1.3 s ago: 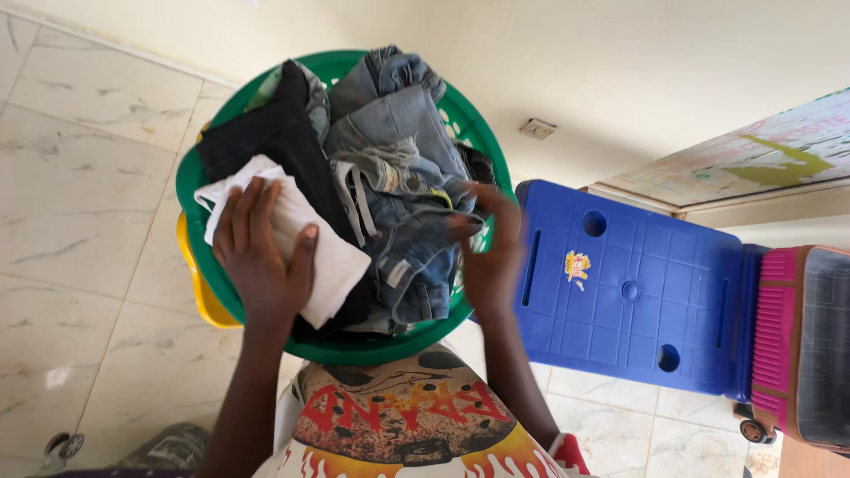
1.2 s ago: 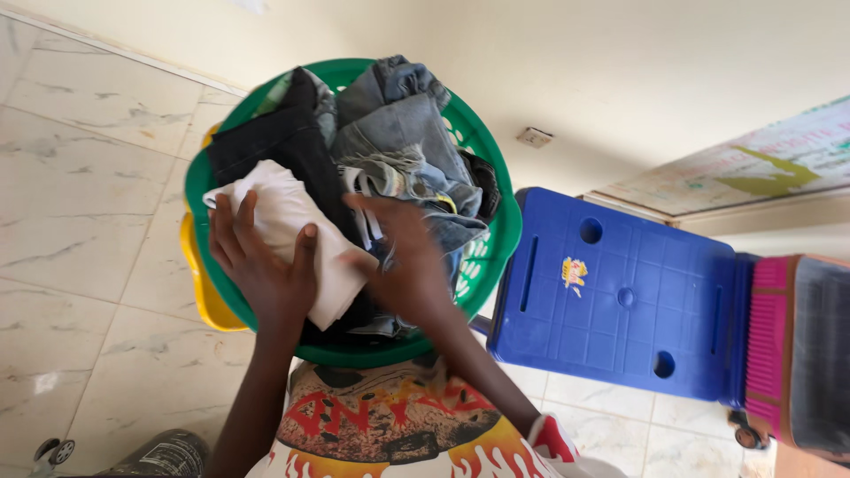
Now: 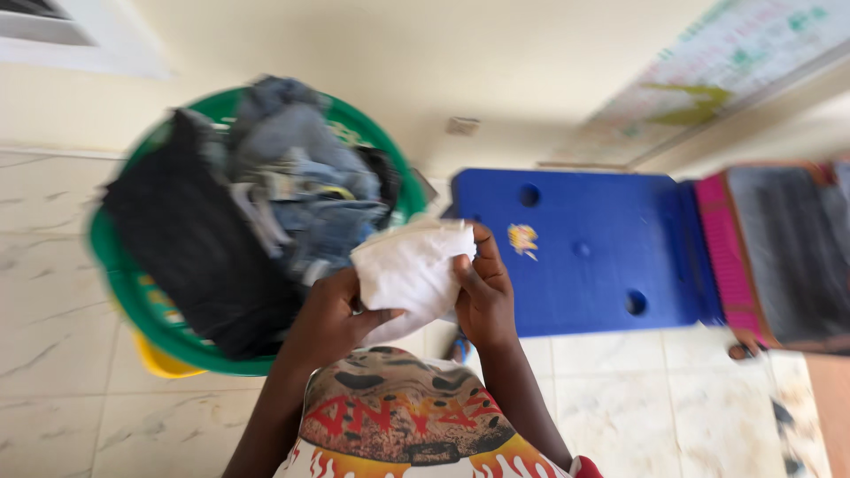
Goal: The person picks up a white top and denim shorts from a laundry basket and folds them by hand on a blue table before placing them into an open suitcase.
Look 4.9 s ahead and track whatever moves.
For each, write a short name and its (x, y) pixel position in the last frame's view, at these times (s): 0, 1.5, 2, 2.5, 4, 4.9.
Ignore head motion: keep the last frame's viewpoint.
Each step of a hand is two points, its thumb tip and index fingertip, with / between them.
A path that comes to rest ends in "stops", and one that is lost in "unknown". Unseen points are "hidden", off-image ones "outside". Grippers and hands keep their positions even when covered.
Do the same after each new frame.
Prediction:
white camisole top: (412, 270) (681, 268) (694, 269) (644, 275) (720, 254) (733, 224)
left hand: (399, 315)/(388, 289) (543, 245)/(539, 248) (800, 282)/(782, 289) (609, 246)/(604, 244) (688, 258)/(654, 259) (750, 240)/(717, 216)
right hand: (465, 258)/(464, 227) (839, 254)/(818, 243) (660, 282)/(645, 278) (653, 279)/(637, 271) (783, 220)/(791, 206) (749, 241)/(753, 220)

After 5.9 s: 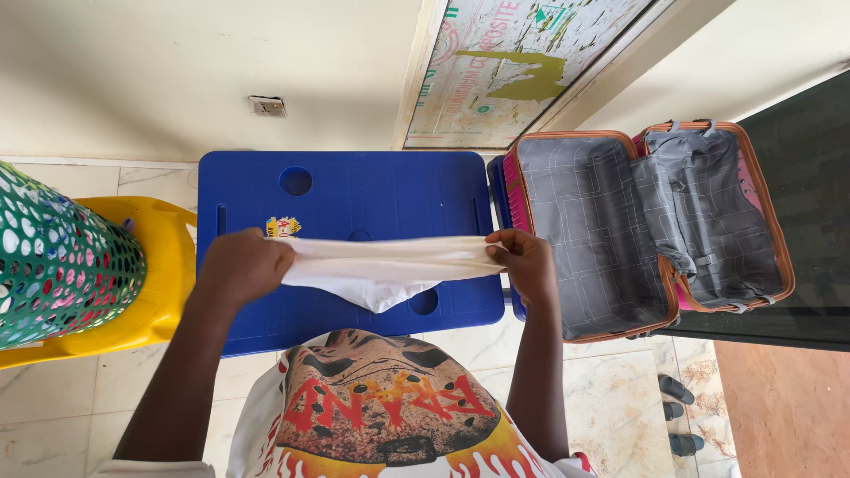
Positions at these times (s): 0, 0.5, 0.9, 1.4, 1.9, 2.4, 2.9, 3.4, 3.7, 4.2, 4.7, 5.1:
white camisole top: (385, 267) (379, 287) (375, 284) (367, 268) (404, 227) (345, 218) (299, 198) (303, 236) (322, 219) (352, 226) (361, 191) (361, 234)
left hand: (288, 267)/(288, 266) (311, 318)/(295, 322) (365, 299)/(365, 290) (268, 239)/(251, 227) (348, 219)/(349, 214) (340, 188)/(333, 119) (183, 169)/(173, 127) (158, 181)/(162, 162) (176, 188)/(170, 168) (208, 200)/(210, 170) (226, 239)/(234, 230) (262, 302)/(258, 290)
right hand: (490, 247)/(490, 239) (481, 260)/(476, 260) (380, 307)/(379, 277) (448, 293)/(456, 265) (455, 233)/(462, 218) (372, 279)/(372, 266) (437, 238)/(422, 236) (477, 225)/(471, 224) (489, 218)/(479, 219) (486, 206)/(492, 177) (519, 235)/(520, 224) (435, 299)/(428, 284)

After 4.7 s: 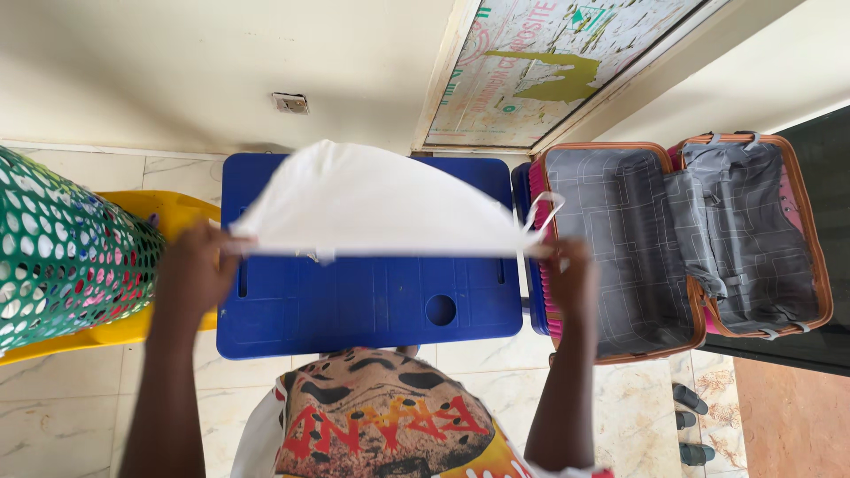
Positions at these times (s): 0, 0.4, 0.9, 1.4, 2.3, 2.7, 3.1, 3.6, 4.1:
white camisole top: (379, 206) (375, 242) (377, 237) (361, 230) (390, 246) (407, 271) (407, 290) (401, 302) (415, 298)
left hand: (240, 252)/(249, 242) (273, 307)/(270, 294) (298, 287)/(302, 292) (300, 231)/(298, 217) (287, 183)/(278, 192) (315, 255)/(317, 249) (292, 301)/(296, 289) (321, 323)/(311, 308) (310, 330)/(279, 312)
right hand: (540, 257)/(543, 246) (448, 313)/(442, 297) (285, 306)/(290, 278) (301, 292)/(294, 279) (558, 275)/(559, 267) (547, 271)/(550, 264) (547, 271)/(546, 264) (538, 272)/(534, 268) (544, 275)/(538, 270)

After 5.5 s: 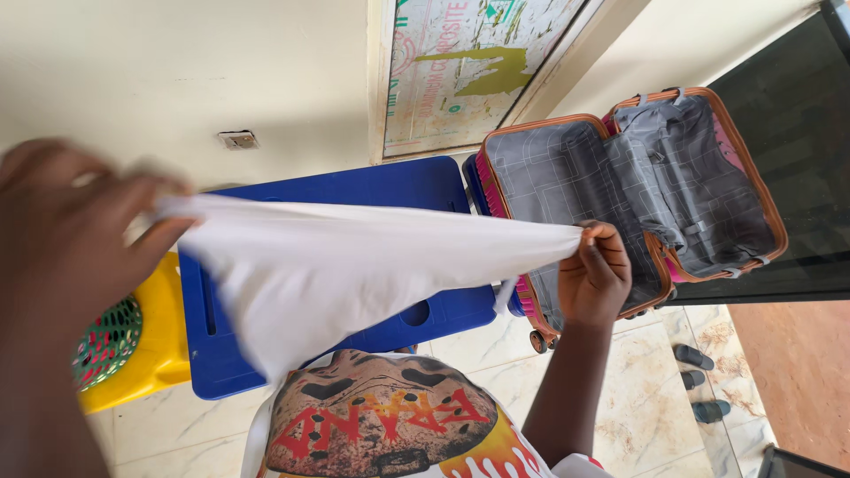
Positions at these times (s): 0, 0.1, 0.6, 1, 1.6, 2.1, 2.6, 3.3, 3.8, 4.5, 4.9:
white camisole top: (359, 266) (381, 250) (436, 215) (313, 248) (313, 243) (348, 241) (338, 228) (332, 238) (366, 311) (374, 229) (371, 266)
left hand: (205, 228)/(192, 201) (239, 182)/(228, 154) (292, 112)/(276, 101) (176, 216)/(180, 209) (224, 186)/(226, 180) (350, 164)/(351, 155) (314, 188)/(300, 164) (331, 321)/(336, 310) (333, 321)/(329, 310) (326, 295)/(324, 284) (331, 320)/(329, 323)
right hand: (586, 238)/(588, 232) (600, 236)/(604, 229) (627, 309)/(627, 289) (263, 354)/(259, 349) (336, 331)/(328, 319) (412, 292)/(415, 283) (357, 305)/(368, 269) (386, 285)/(380, 278) (407, 313)/(400, 291) (446, 269)/(430, 263) (424, 315)/(416, 304)

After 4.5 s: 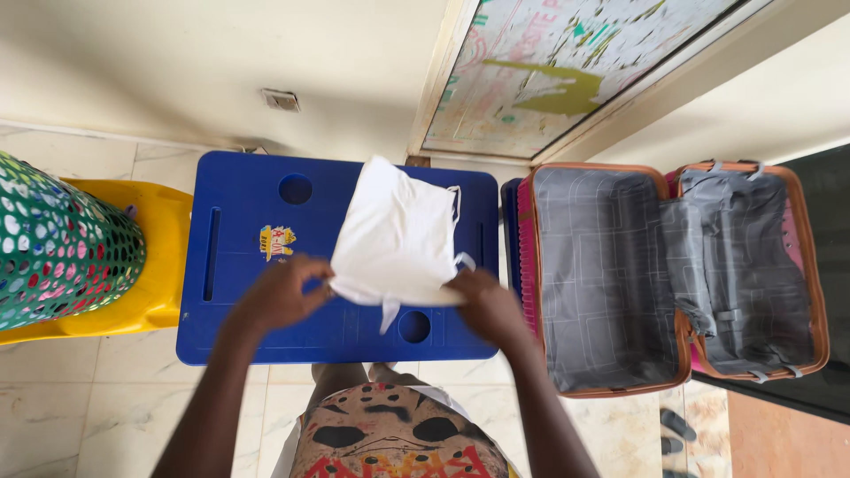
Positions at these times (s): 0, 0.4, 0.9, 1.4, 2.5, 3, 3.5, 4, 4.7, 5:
white camisole top: (398, 236) (385, 266) (384, 243) (386, 227) (385, 239) (382, 245) (376, 282) (361, 293) (387, 308) (401, 306)
left hand: (331, 295)/(331, 281) (330, 313)/(327, 313) (339, 207)/(339, 217) (376, 215)/(374, 188) (346, 215)/(348, 205) (372, 236)/(374, 224) (315, 306)/(310, 273) (234, 273)/(231, 261) (301, 317)/(295, 304) (278, 270)/(277, 257)
right hand: (463, 298)/(448, 287) (426, 332)/(421, 318) (429, 219)/(434, 218) (389, 232)/(405, 205) (371, 256)/(380, 253) (409, 231)/(414, 228) (505, 252)/(504, 252) (519, 272)/(522, 264) (459, 273)/(467, 266) (520, 297)/(526, 290)

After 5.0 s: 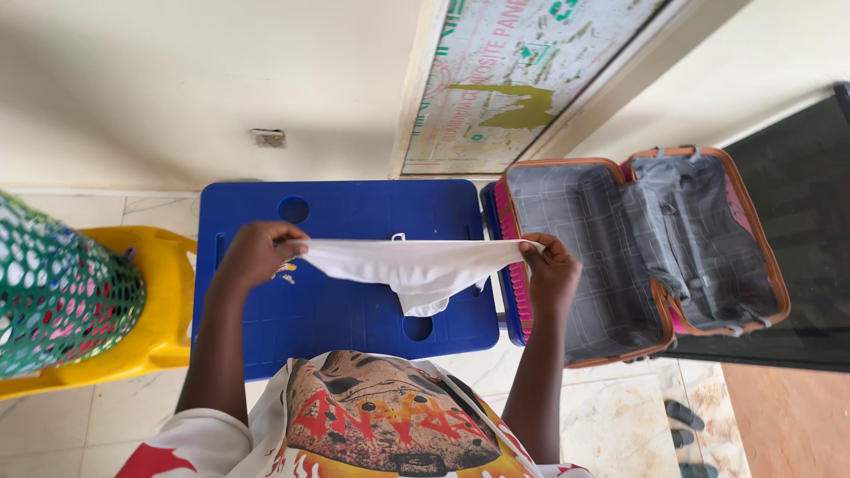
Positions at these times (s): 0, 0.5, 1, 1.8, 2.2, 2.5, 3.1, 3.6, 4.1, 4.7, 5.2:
white camisole top: (418, 267) (447, 225) (483, 179) (368, 210) (361, 220) (370, 236) (358, 213) (352, 231) (362, 270) (355, 238) (351, 220)
left hand: (308, 249)/(305, 240) (360, 179)/(359, 175) (401, 72)/(410, 66) (322, 272)/(308, 252) (305, 289)/(295, 289) (287, 306)/(288, 311) (230, 229)/(237, 233) (241, 308)/(244, 311) (258, 354)/(262, 345) (253, 225)/(255, 236) (267, 200)/(251, 201)
right hand: (518, 243)/(522, 238) (601, 243)/(599, 228) (577, 309)/(575, 292) (441, 243)/(450, 245) (462, 249)/(464, 251) (471, 262)/(461, 261) (460, 217)/(461, 210) (468, 254)/(471, 238) (478, 294)/(484, 285) (463, 209)/(468, 204) (447, 190)/(456, 186)

